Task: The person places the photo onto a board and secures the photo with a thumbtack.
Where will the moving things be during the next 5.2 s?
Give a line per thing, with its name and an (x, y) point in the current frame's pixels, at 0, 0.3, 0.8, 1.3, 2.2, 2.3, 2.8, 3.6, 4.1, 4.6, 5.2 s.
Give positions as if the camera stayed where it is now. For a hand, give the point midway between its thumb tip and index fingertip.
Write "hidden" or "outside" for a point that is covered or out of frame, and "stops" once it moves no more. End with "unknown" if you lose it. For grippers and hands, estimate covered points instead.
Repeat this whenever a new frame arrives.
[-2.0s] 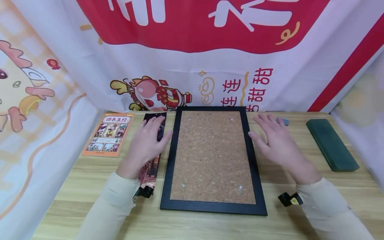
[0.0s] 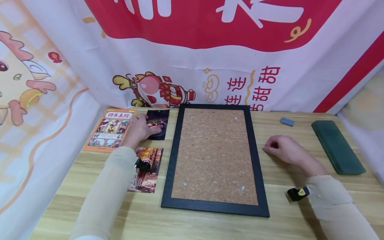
dark steak photo: (156, 125) (156, 125) (154, 125) (153, 123) (183, 122) (187, 122) (200, 123) (213, 128) stops
small metal thumbtack: (263, 149) (263, 148) (263, 146) (261, 142) (249, 130) (248, 129) (243, 124) (235, 121) (226, 118) (217, 113) (213, 111)
left hand: (150, 123) (149, 123) (145, 122) (142, 119) (170, 116) (174, 117) (187, 120) (199, 123) stops
right hand: (261, 149) (260, 148) (260, 145) (258, 140) (247, 129) (247, 128) (240, 125) (232, 121) (224, 118) (216, 113) (211, 111)

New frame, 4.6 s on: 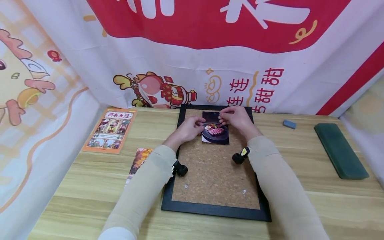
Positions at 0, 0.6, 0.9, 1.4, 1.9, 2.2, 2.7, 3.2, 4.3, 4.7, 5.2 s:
left hand: (202, 124) (202, 124) (202, 124) (202, 124) (202, 124) (202, 124) (202, 124) (197, 120) (162, 133) (148, 141) (137, 154)
right hand: (217, 114) (213, 112) (212, 112) (213, 113) (213, 114) (213, 115) (214, 114) (215, 112) (242, 125) (255, 135) (268, 147)

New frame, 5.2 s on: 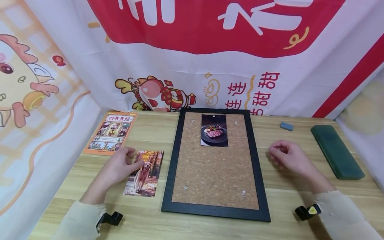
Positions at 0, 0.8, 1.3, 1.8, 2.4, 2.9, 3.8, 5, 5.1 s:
golden retriever photo: (144, 173) (144, 173) (144, 173) (143, 172) (143, 172) (143, 175) (137, 174) (164, 165) (168, 166)
small metal thumbtack: (270, 155) (270, 155) (269, 155) (269, 155) (270, 155) (270, 155) (268, 153) (258, 150) (256, 151)
left hand: (137, 156) (137, 163) (137, 164) (140, 156) (143, 154) (140, 155) (127, 149) (148, 146) (153, 146)
right hand: (265, 148) (267, 153) (266, 154) (266, 154) (267, 154) (268, 154) (264, 153) (256, 150) (254, 150)

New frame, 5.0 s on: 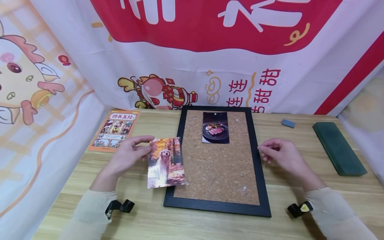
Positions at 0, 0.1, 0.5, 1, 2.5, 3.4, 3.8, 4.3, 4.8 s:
golden retriever photo: (166, 162) (170, 163) (187, 164) (201, 165) (216, 167) stops
small metal thumbtack: (259, 147) (257, 147) (252, 148) (243, 147) (217, 147) stops
left hand: (150, 143) (155, 143) (173, 143) (188, 144) (204, 149) stops
right hand: (257, 147) (255, 147) (248, 148) (240, 147) (215, 147) stops

